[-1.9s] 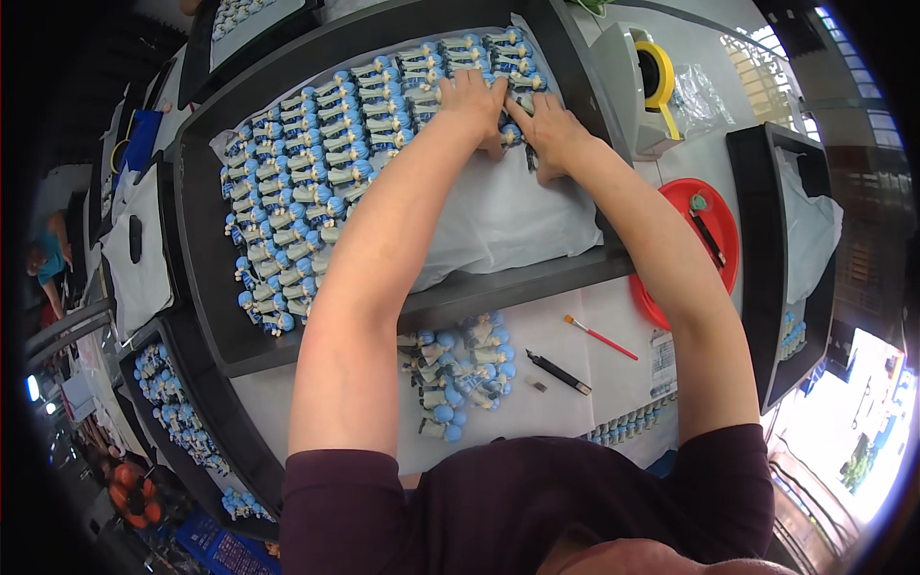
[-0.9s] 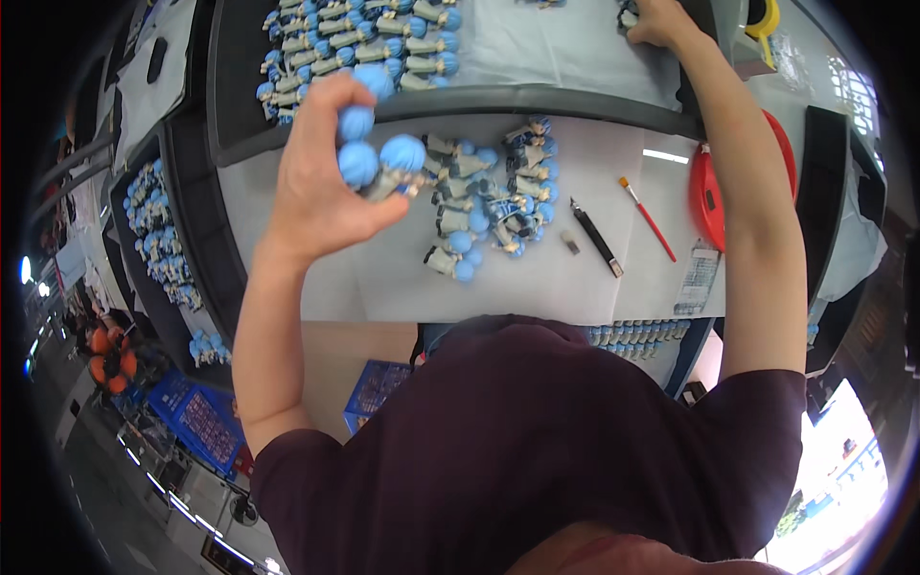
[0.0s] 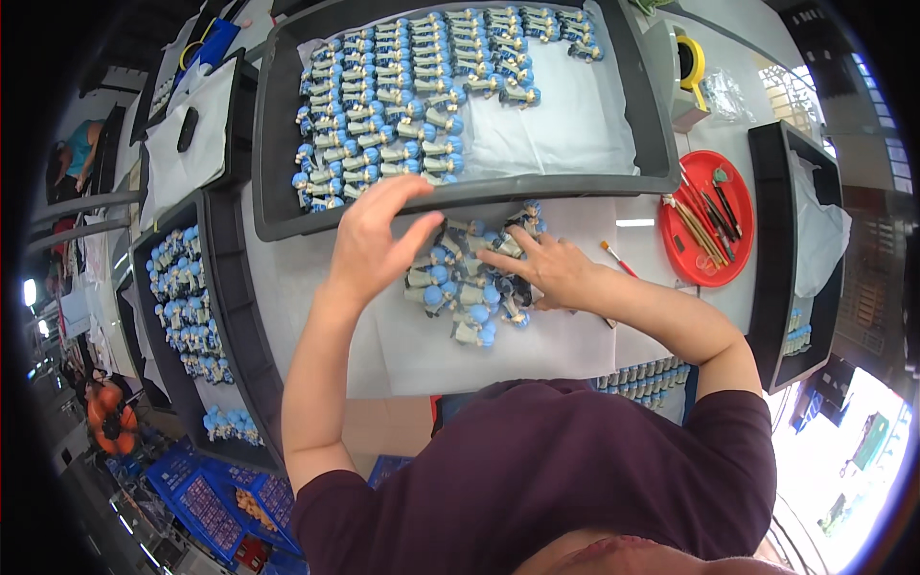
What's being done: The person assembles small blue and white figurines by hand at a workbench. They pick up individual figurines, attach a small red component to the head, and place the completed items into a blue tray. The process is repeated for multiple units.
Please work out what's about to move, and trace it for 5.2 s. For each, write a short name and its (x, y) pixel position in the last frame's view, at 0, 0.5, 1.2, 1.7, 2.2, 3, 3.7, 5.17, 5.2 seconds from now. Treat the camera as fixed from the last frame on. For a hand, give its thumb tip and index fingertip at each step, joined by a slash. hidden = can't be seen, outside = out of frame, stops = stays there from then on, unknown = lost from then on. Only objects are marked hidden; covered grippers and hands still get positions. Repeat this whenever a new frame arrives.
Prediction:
bunch of blue-haired figurines: (480, 78) (502, 72) (513, 84) (312, 230) (431, 331) (422, 325) (422, 325) hidden hidden
bunch of blue-haired figurines: (581, 39) (581, 39) (572, 35) (580, 38) (517, 269) hidden hidden hidden hidden
blue-haired figurine: hidden hidden hidden hidden hidden hidden (502, 339) (448, 360) (448, 360)
left hand: (438, 219)/(430, 187) (512, 120)/(537, 66) (524, 106)/(543, 86) (349, 252)/(328, 206) (448, 345)/(415, 303) (454, 369)/(412, 352) (444, 373)/(424, 354) (430, 356)/(442, 338) (430, 357)/(441, 337)
right hand: (544, 304)/(482, 256) (588, 85)/(575, 54) (587, 65)/(557, 14) (590, 44)/(564, 10) (554, 266)/(494, 238) (478, 293)/(422, 256) (495, 347)/(504, 333) (452, 377)/(460, 348) (453, 377)/(460, 348)

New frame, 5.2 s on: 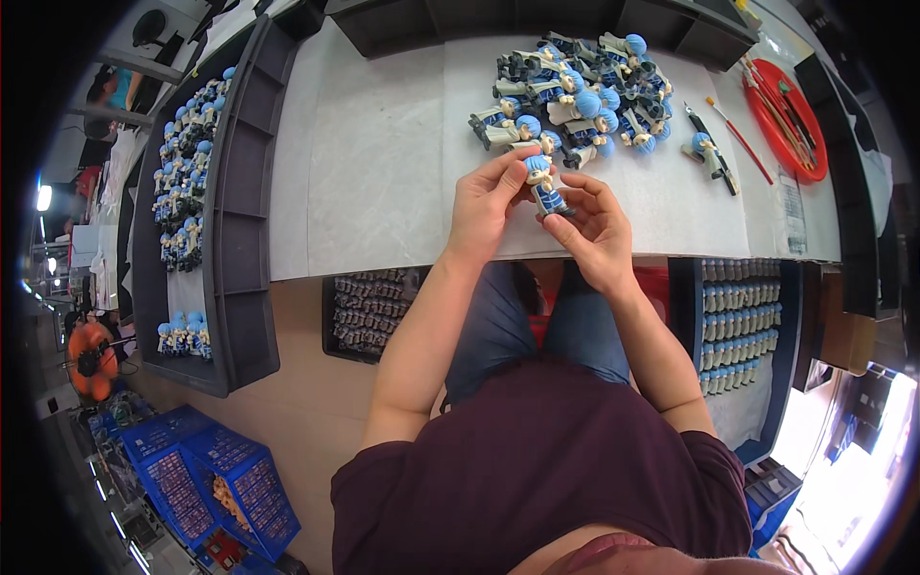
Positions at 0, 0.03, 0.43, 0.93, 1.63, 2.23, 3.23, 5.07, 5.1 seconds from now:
blue-haired figurine: (545, 185) (544, 185) (548, 189) (548, 190) (547, 189) (542, 190) (554, 192) (682, 258) (687, 255)
left hand: (521, 161)/(539, 148) (522, 161)/(538, 147) (524, 165)/(539, 154) (523, 164)/(541, 156) (525, 163)/(543, 160) (521, 167)/(536, 153) (527, 175)/(539, 153) (664, 266)/(680, 218) (674, 270)/(683, 219)
right hand: (546, 221)/(560, 177) (547, 221)/(561, 177) (547, 223)/(564, 175) (545, 225)/(562, 177) (543, 225)/(561, 177) (553, 224)/(566, 179) (548, 225)/(575, 176) (691, 287)/(699, 251) (701, 292)/(704, 256)

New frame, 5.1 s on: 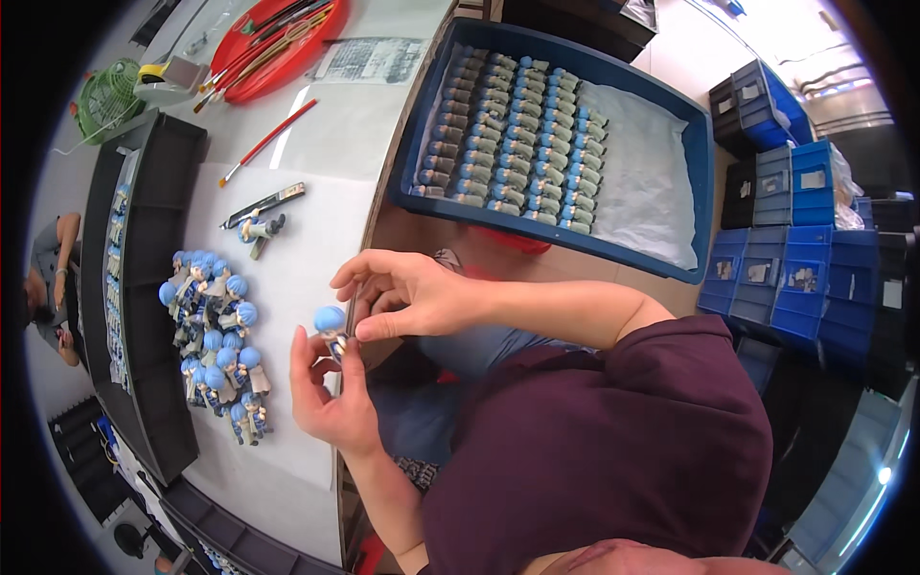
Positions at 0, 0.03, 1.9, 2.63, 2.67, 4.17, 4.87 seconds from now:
blue-haired figurine: (259, 231) (259, 231) (259, 231) (261, 213) (255, 217) (281, 433) (278, 430)
left hand: (348, 343)/(296, 326) (353, 334)/(298, 318) (309, 395)/(300, 388) (314, 425)/(304, 417) (313, 423)/(302, 414) (263, 454)/(255, 432) (266, 449)/(254, 432)
right hand: (360, 343)/(333, 303) (366, 331)/(342, 292) (572, 77)/(577, 60) (272, 214)/(257, 202) (271, 223)/(255, 210) (288, 427)/(282, 420) (300, 435)/(274, 417)

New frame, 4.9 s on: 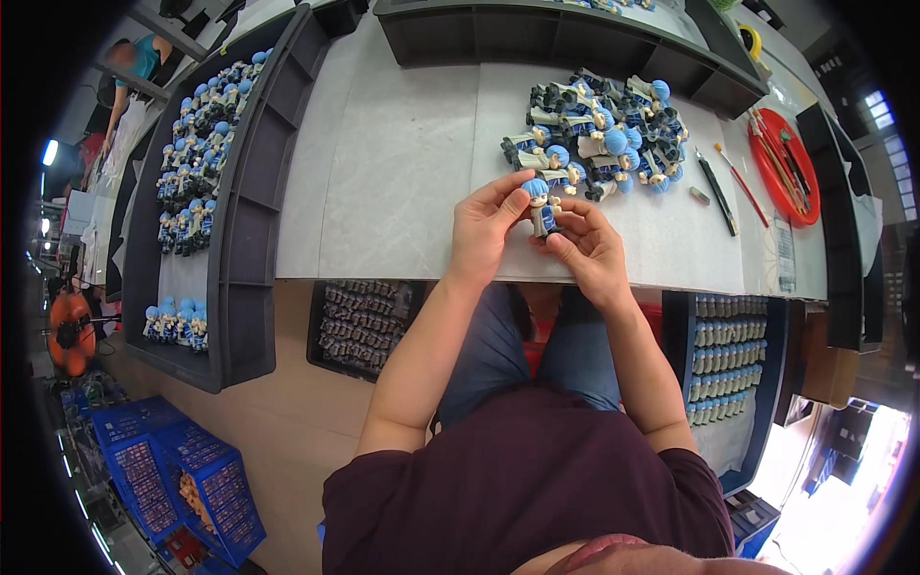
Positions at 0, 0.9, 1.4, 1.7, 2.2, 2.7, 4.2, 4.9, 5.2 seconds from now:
blue-haired figurine: (542, 207) (542, 209) (542, 205) (544, 206) (543, 204) (556, 230) (623, 241) stops
small red and gray block: (699, 196) (699, 196) (699, 196) (699, 196) (699, 196) (699, 196) (634, 234) (656, 224) (693, 190)
left hand: (522, 190)/(531, 172) (518, 188)/(534, 173) (516, 192)/(528, 167) (524, 197)/(529, 170) (527, 197)/(528, 171) (545, 230)/(542, 200) (615, 264)/(610, 233) (621, 275)/(621, 246) (612, 261)/(609, 231)
right hand: (550, 238)/(554, 202) (548, 241)/(560, 200) (560, 227)/(566, 193) (548, 236)/(570, 191) (548, 236)/(564, 194) (659, 223)/(668, 207) (634, 241)/(649, 240) (652, 234)/(666, 230) (691, 194)/(707, 194)

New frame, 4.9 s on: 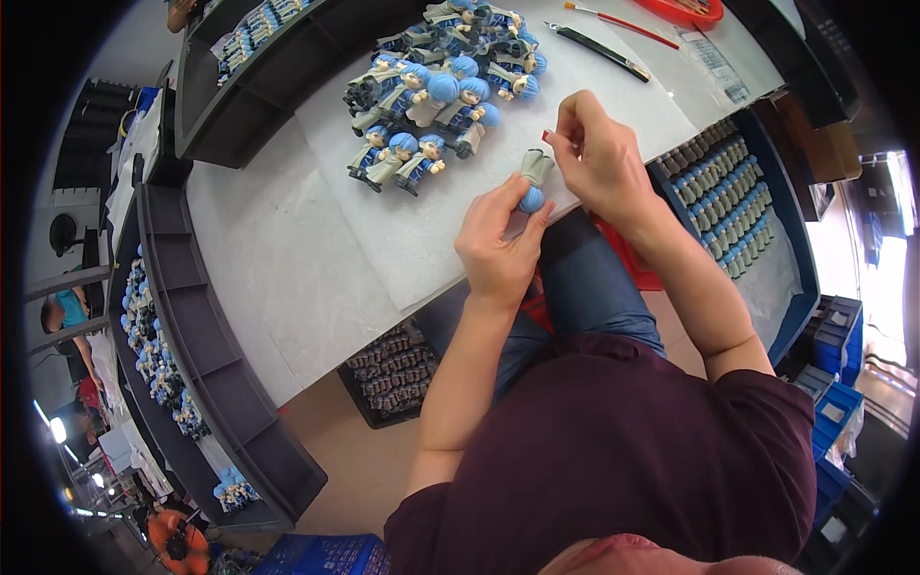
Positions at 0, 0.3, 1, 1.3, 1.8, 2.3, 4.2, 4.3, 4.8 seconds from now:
blue-haired figurine: (533, 181) (527, 183) (634, 209) (673, 222) (768, 219) (771, 218) hidden hidden hidden
small red and gray block: (546, 135) (567, 68) (578, 62) stops
left hand: (549, 209)/(526, 183) (531, 202)/(506, 175) (545, 198)/(540, 212) (657, 214)/(646, 212) (541, 185)/(541, 170) (543, 181)/(543, 167) (555, 186)/(556, 173) (556, 188)/(557, 176) (561, 189)/(564, 178)
right hand: (550, 147)/(561, 134) (570, 73)/(585, 62) (613, 242)/(617, 222) (688, 228)/(699, 215) (770, 224)/(773, 217) (775, 224)/(777, 215) (750, 232)/(757, 226) (760, 226)/(765, 220) (762, 223)/(761, 214)

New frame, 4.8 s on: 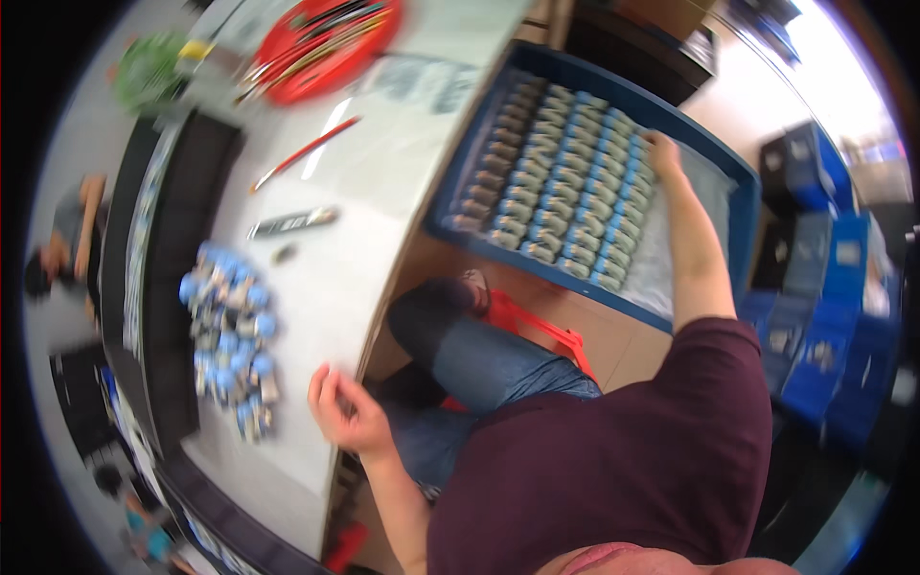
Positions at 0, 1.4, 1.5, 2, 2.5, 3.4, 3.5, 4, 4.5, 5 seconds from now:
blue-haired figurine: hidden (226, 402) (248, 432) (296, 447) (305, 442) (304, 440) (307, 437) (308, 435) (610, 139) (653, 140)
left hand: (342, 372)/(336, 364) (282, 439)/(254, 441) (279, 440)/(244, 444) (279, 458)/(271, 431) (279, 452)/(281, 428) (302, 455)/(279, 435) (306, 451)/(282, 430) (315, 449)/(280, 428) (289, 408)/(281, 397) (297, 409)/(285, 399)
right hand: (655, 148)/(650, 139) (235, 412)/(213, 400) (253, 444)/(237, 424) (309, 443)/(302, 431) (321, 449)/(314, 429) (322, 435)/(296, 412) (323, 432)/(295, 412) (332, 435)/(304, 431) (613, 155)/(622, 141) (660, 144)/(662, 137)

